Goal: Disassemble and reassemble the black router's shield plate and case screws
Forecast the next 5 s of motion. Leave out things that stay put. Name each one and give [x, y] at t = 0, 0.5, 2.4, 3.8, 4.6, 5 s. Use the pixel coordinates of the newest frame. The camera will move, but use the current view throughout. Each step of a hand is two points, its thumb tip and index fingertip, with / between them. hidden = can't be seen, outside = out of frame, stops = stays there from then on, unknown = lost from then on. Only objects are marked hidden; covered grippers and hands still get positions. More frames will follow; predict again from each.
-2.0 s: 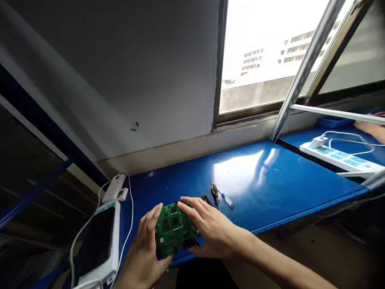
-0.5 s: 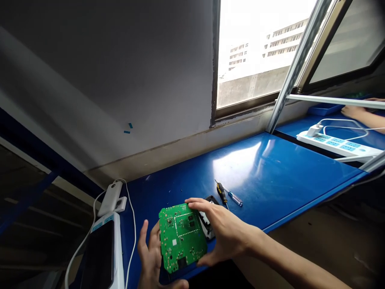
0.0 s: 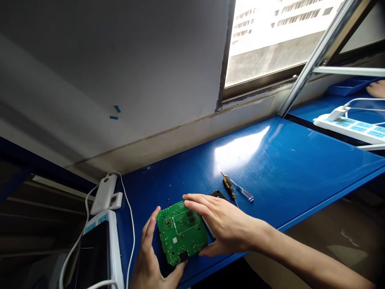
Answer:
green circuit board: [182, 233] [181, 231] [167, 248] [174, 229] [178, 229] [179, 233]
black router case shell: hidden hidden [197, 228] [197, 228] [180, 242] [180, 243]
left hand: [175, 247]/[152, 218] [173, 246]/[169, 216] [184, 240]/[171, 213] [176, 248]/[147, 216] [177, 256]/[156, 219] [176, 255]/[157, 219]
right hand: [203, 258]/[181, 204] [199, 254]/[183, 217] [195, 272]/[181, 212] [195, 247]/[182, 201] [198, 227]/[178, 207] [200, 228]/[177, 212]

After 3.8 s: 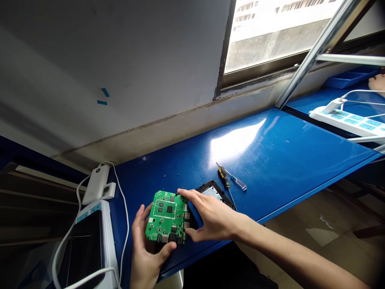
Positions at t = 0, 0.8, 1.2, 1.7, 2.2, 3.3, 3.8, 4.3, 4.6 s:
green circuit board: [168, 218] [169, 217] [169, 222] [170, 226] [174, 224] [173, 231] stops
black router cover with shield plate and label: [212, 197] [212, 197] [212, 197] [212, 197] [212, 197] [207, 203] [208, 204] [208, 200] [200, 216]
black router case shell: [192, 221] [173, 229] [173, 230] [173, 228] [177, 226] stops
left hand: [170, 235]/[141, 206] [171, 242]/[150, 208] [171, 241]/[151, 208] [170, 240]/[158, 214] [169, 239]/[159, 208] [170, 240]/[163, 211] [170, 239]/[163, 212] [176, 237]/[161, 208] [185, 237]/[171, 202]
right hand: [189, 233]/[177, 190] [193, 214]/[172, 197] [194, 216]/[172, 201] [195, 220]/[175, 202] [194, 222]/[176, 204] [214, 203]/[204, 186] [219, 206]/[203, 189] [213, 204]/[200, 185] [204, 217]/[191, 197]

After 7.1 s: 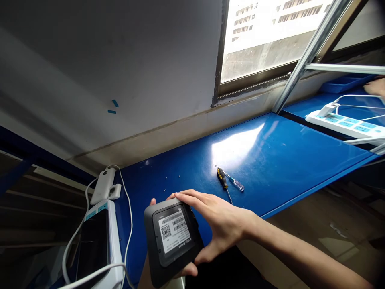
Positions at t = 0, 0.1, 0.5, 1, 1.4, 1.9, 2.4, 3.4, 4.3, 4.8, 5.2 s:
black router cover with shield plate and label: [173, 237] [174, 237] [179, 229] [178, 225] [176, 220] [177, 218] [177, 218] [186, 214] [187, 214] [186, 212] [187, 216]
right hand: [199, 271]/[173, 195] [199, 270]/[175, 195] [204, 262]/[181, 193] [197, 247]/[176, 197] [193, 239]/[173, 196] [195, 238]/[175, 195] [195, 240]/[176, 194] [205, 233]/[183, 190] [204, 234]/[182, 194] [202, 237]/[184, 197] [211, 179]/[214, 168]

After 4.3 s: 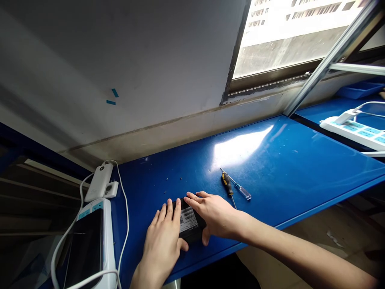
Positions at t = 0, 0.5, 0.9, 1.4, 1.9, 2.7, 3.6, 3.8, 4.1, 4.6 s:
black router cover with shield plate and label: [188, 220] [186, 222] [179, 224] stops
yellow and black screwdriver: [227, 184] [227, 184] [226, 183] [225, 178] [201, 157] [200, 158] [199, 168] [199, 167] [198, 168] [203, 165]
small screw: [181, 178] [181, 178] [181, 178] [181, 178] [181, 178] [181, 179] [195, 199] [194, 200] [194, 200] hidden
left hand: [177, 242]/[178, 201] [183, 235]/[177, 202] [195, 232]/[177, 205] [195, 233]/[178, 209] stops
right hand: [205, 243]/[183, 198] [203, 247]/[185, 201] [216, 184]/[219, 172] [224, 181]/[221, 172] [201, 153]/[202, 150] [202, 154]/[205, 149] [202, 160]/[198, 156] [202, 161]/[198, 156] [197, 162]/[197, 156] [200, 162]/[202, 152]

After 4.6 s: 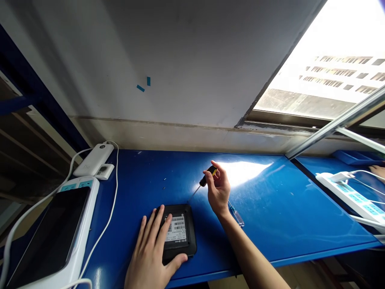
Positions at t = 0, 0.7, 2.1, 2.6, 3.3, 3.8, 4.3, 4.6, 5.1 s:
yellow and black screwdriver: [208, 177] [190, 176] [194, 187] [193, 188] [192, 178] [193, 177] [195, 181] [185, 190] [183, 193]
small screw: [165, 178] [164, 180] [183, 230] [183, 230] hidden hidden hidden hidden hidden
small screw: hidden hidden hidden hidden [164, 188] [163, 188] [165, 199] [158, 224] [158, 230]
left hand: [178, 245]/[172, 213] [178, 245]/[171, 214] [173, 239]/[163, 214] [173, 239]/[163, 215] [169, 240]/[155, 217] [164, 236]/[152, 224] [158, 236]/[152, 228] [147, 238]/[150, 231] [143, 241]/[151, 234]
right hand: [207, 173]/[211, 163] [191, 176]/[199, 173] [198, 179]/[194, 172] [198, 181]/[193, 173] [194, 179]/[200, 175] [194, 177]/[199, 172] [197, 178]/[201, 173] [190, 185]/[190, 177] [188, 188]/[187, 179]

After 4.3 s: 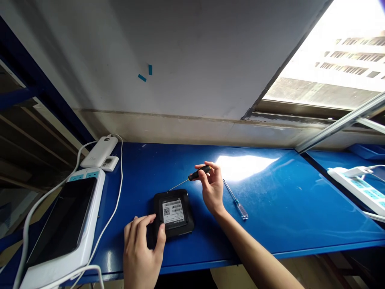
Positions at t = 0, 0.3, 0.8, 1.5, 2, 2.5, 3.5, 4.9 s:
yellow and black screwdriver: [199, 173] [189, 182] [187, 185] [185, 186] [188, 183] [202, 176] [196, 179] [206, 173]
small screw: [168, 191] [162, 214] [162, 219] hidden hidden hidden hidden hidden
left hand: [163, 225]/[156, 218] [152, 227]/[155, 220] [148, 229]/[156, 223] [150, 229]/[159, 224] [153, 226]/[162, 222] [155, 227]/[163, 222] [175, 228]/[161, 200] [170, 227]/[169, 206]
right hand: [201, 171]/[205, 166] [193, 177]/[194, 170] [191, 180]/[190, 171] [190, 182]/[187, 173] [193, 179]/[192, 170] [199, 167]/[201, 162] [191, 179]/[191, 171] [211, 171]/[209, 161]

